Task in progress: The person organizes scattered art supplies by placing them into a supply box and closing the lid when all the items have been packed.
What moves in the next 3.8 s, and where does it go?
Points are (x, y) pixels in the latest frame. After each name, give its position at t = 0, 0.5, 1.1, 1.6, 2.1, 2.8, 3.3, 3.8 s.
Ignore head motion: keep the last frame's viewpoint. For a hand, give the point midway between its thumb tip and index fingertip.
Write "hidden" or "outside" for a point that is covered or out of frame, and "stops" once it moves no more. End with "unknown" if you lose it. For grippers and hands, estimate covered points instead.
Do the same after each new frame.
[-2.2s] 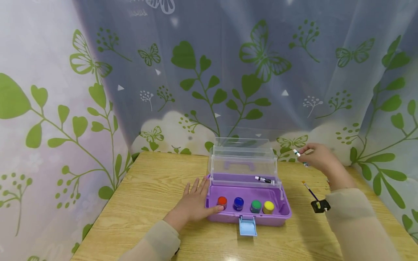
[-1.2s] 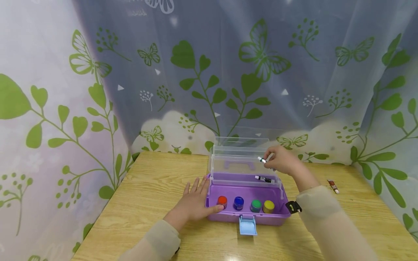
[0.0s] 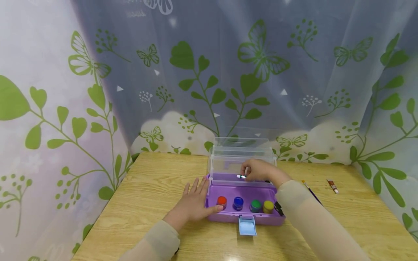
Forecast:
right hand: (243, 176) (243, 176) (246, 170) (257, 163) (275, 158) (299, 157) (316, 156) (325, 167)

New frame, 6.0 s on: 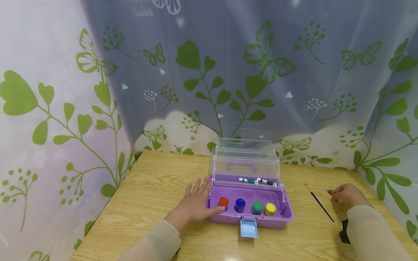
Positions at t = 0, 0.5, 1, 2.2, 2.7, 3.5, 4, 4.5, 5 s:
red-brown paint tube: (332, 192) hidden hidden (303, 162) (286, 160) (253, 159) (235, 164) (227, 173) (224, 177)

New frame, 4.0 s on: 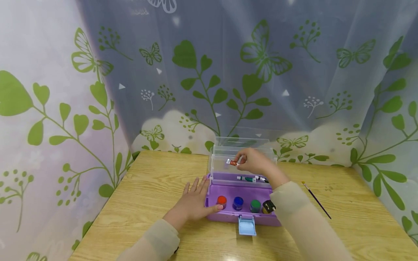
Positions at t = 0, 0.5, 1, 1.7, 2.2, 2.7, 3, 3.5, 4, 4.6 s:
red-brown paint tube: (233, 163) (225, 171) (222, 176) stops
right hand: (235, 164) (227, 171) (225, 175) (224, 176) (225, 174) (229, 168) (235, 165) (249, 163) (271, 163) (293, 165)

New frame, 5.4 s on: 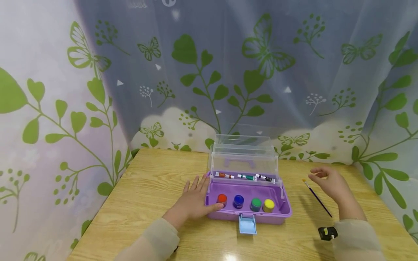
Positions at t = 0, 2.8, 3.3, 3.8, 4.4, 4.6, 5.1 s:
blue-handled paintbrush: (317, 198) hidden (318, 195) (319, 185) (317, 172) (314, 167) (306, 155)

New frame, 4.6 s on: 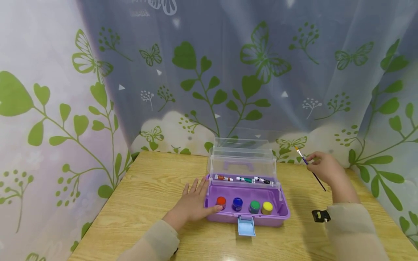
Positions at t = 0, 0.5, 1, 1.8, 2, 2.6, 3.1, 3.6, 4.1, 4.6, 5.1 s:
blue-handled paintbrush: (311, 169) (303, 157) (285, 143) (249, 139) (246, 142) (241, 153) (239, 156) (239, 156) (243, 156) stops
right hand: (301, 162) (293, 150) (278, 140) (247, 139) (245, 143) (240, 153) (239, 154) (239, 154) (244, 152) (251, 151) (261, 151)

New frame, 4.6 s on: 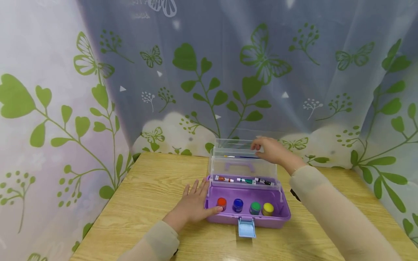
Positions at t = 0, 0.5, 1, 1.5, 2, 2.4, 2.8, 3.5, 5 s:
right hand: (251, 152) (261, 152) (269, 157) (276, 164) (277, 168) (278, 170) (276, 170) (274, 163) unknown

